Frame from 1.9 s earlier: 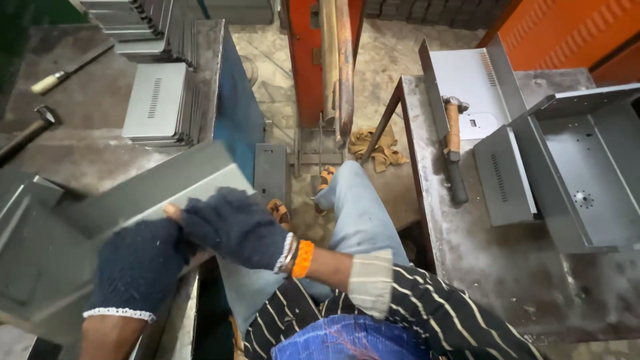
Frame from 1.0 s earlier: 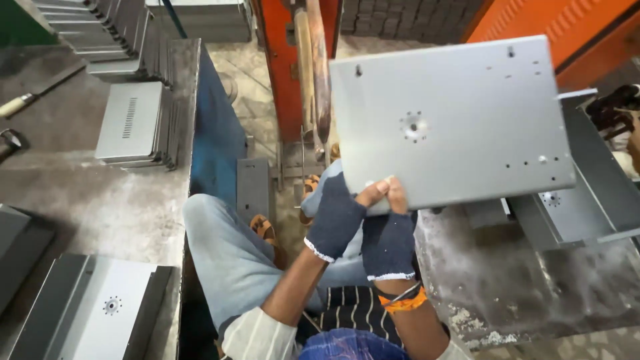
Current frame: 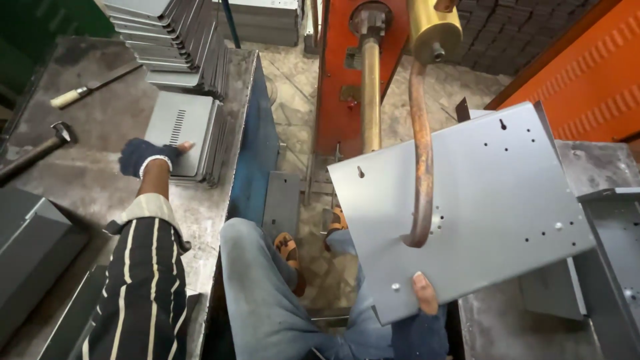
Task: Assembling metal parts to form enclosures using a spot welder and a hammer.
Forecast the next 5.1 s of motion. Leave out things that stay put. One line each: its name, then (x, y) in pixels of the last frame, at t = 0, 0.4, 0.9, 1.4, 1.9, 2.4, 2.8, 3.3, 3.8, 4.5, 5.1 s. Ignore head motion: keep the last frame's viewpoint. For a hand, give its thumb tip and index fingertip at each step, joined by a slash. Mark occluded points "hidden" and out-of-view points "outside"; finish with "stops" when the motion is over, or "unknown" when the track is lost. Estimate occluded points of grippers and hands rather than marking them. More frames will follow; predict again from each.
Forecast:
grey sheet-metal enclosure body: (462, 208) (456, 205) (449, 202) (443, 201) (434, 195) (451, 160) (446, 147) (441, 149) (443, 147) (431, 166) (451, 157)
small vented metal end plate: (180, 130) (189, 119) (285, 236) (338, 250) (339, 242) (374, 221) (369, 190) (368, 192) (366, 194) (411, 233) (459, 274)
left hand: (189, 149)/(124, 143) (169, 150)/(173, 147) (293, 229)/(322, 232) (317, 228)/(340, 237) (319, 223)/(345, 213) (392, 273)/(334, 190) (384, 246)/(334, 175) (389, 248)/(337, 175) (389, 246)/(339, 171) (313, 203)/(296, 168) (364, 217)/(373, 201)
right hand: (402, 269)/(408, 249) (398, 282)/(406, 261) (396, 296)/(407, 267) (397, 298)/(405, 270) (392, 295)/(402, 266) (425, 232)/(411, 213) (426, 207)/(409, 195) (423, 203)/(408, 193) (423, 204)/(408, 196) (446, 240)/(438, 225) (501, 211)/(485, 202)

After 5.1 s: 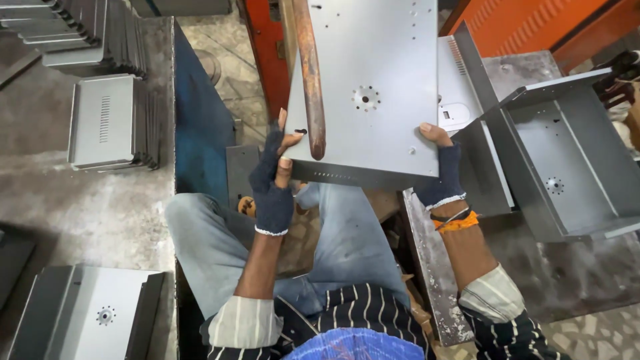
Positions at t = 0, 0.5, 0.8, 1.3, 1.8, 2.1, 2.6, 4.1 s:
grey sheet-metal enclosure body: (366, 80) (369, 81) (371, 72) (375, 71) (325, 85) (307, 90) (283, 86) (420, 134)
small vented metal end plate: (355, 177) (364, 180) (381, 168) (376, 169) (329, 181) (310, 186) (270, 179) (311, 176)
left hand: (286, 156)/(299, 141) (288, 166)/(300, 150) (319, 170)/(299, 132) (319, 167)/(285, 128) (256, 178)/(255, 156) (235, 180)/(233, 165) (200, 172)/(217, 173) (319, 182)/(303, 132)
right hand: (426, 127)/(413, 123) (428, 135)/(415, 129) (438, 108)/(419, 105) (438, 109)/(415, 100) (390, 125)/(377, 120) (370, 129)/(351, 123) (341, 135)/(332, 129) (351, 124)/(370, 133)

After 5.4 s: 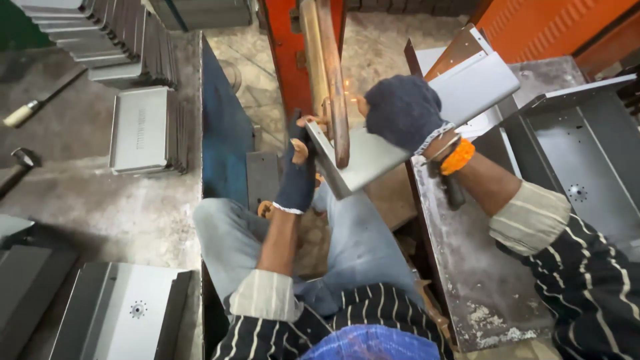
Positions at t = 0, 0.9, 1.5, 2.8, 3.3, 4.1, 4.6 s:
grey sheet-metal enclosure body: (420, 120) (301, 209) (240, 130) (255, 116) (247, 141) outside (612, 152)
small vented metal end plate: (326, 160) (371, 214) (365, 153) (360, 130) (440, 140) (586, 158) (562, 159)
left hand: (299, 149)/(311, 125) (303, 162)/(295, 181) (314, 119)/(298, 129) (322, 107)/(312, 105) (318, 135)/(306, 133) (468, 233)/(485, 206) (287, 197)/(283, 195)
right hand: (367, 115)/(379, 117) (438, 155)/(420, 139) (345, 175)/(358, 128) (363, 132)/(364, 107) (362, 149)/(366, 119) (610, 157)/outside (461, 162)/(485, 134)

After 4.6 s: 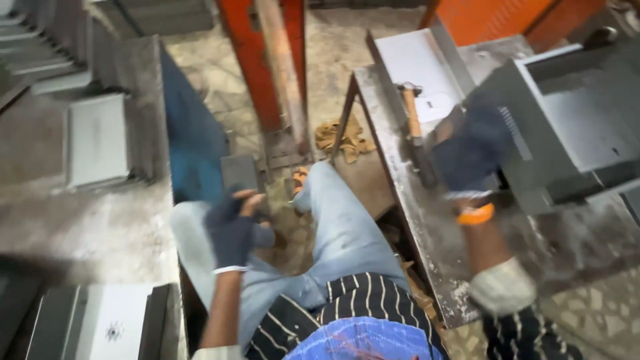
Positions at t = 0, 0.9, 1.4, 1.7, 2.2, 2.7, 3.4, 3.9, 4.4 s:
grey sheet-metal enclosure body: (102, 325) (55, 339) outside (419, 69) (374, 91) (341, 101) (343, 102) (346, 104) (340, 115)
small vented metal end plate: (97, 140) (97, 140) (97, 140) (97, 140) (97, 140) (86, 130) (140, 101) (229, 186) (266, 177)
left hand: (257, 199)/(252, 197) (153, 246)/(137, 249) (116, 221)/(38, 231) (381, 192)/(377, 182) (334, 183)/(336, 170) (140, 129)/(124, 118) (149, 157)/(153, 145) (247, 192)/(266, 195) (249, 173)/(281, 187)
right hand: (421, 145)/(440, 115) (150, 266)/(89, 264) (196, 201)/(316, 74) (384, 186)/(377, 176) (354, 179)/(349, 169) (326, 207)/(330, 182) (336, 206)/(324, 182) (333, 206)/(325, 180) (332, 186)/(329, 175)

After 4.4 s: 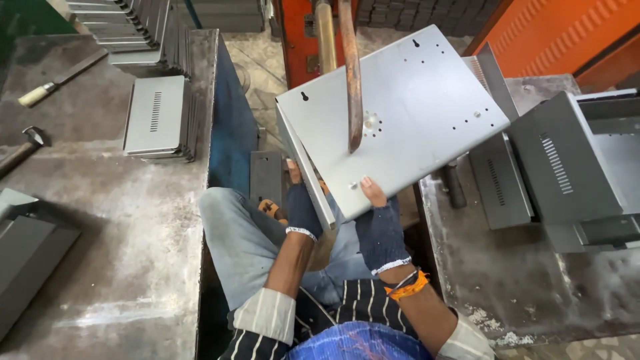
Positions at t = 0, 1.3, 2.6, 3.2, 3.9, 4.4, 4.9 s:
grey sheet-metal enclosure body: (392, 120) (394, 80) (392, 89) (388, 82) (391, 79) (387, 74) (359, 96)
small vented metal end plate: (305, 170) (327, 101) (321, 125) (383, 141) (381, 135) (376, 137) (388, 152)
left hand: (288, 164)/(315, 184) (353, 177)/(304, 119) (306, 152)/(279, 119) (313, 143)/(323, 131) (315, 144)/(324, 134) (314, 141)/(322, 129) (307, 132)/(317, 129)
right hand: (367, 189)/(365, 178) (368, 134)/(365, 132) (383, 157)/(377, 149) (440, 136)/(427, 131) (447, 137)/(435, 133) (448, 132)/(440, 128) (439, 123)/(449, 105)

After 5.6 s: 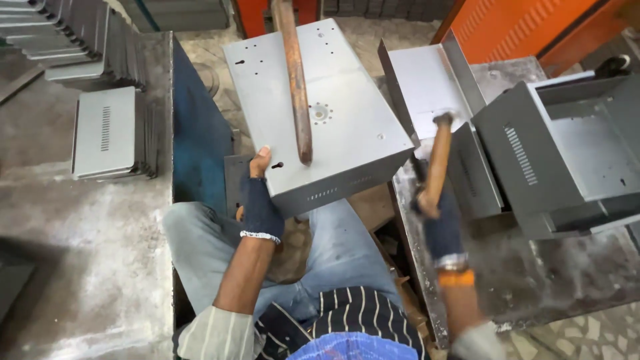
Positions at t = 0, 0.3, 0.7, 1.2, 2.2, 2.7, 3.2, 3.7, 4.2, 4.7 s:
grey sheet-metal enclosure body: (315, 108) (318, 111) (320, 113) (310, 110) (306, 98) (340, 108) (363, 89) (365, 88) (348, 88) (331, 92)
small vented metal end plate: (340, 187) (343, 190) (360, 182) (360, 175) (343, 178) (347, 195) (371, 184) (385, 176) (362, 180) (330, 184)
wooden-handled ball-peen hammer: (438, 160) (382, 237) (280, 259) (284, 257) (438, 123) (432, 130) stops
left hand: (266, 151)/(277, 143) (266, 154)/(273, 149) (270, 159)/(277, 152) (271, 160)/(278, 153) (265, 151)/(268, 148) (274, 149)/(281, 142) (319, 185)/(287, 135) (323, 191)/(304, 157) (301, 189)/(273, 155) (268, 185)/(248, 154)
right hand: (423, 195)/(426, 184) (376, 219)/(378, 216) (300, 234)/(297, 206) (300, 238)/(307, 197) (433, 130)/(446, 113) (401, 120)/(400, 117) (421, 115)/(405, 110) (424, 102)/(403, 97) (407, 109)/(384, 102) (385, 121)/(376, 111)

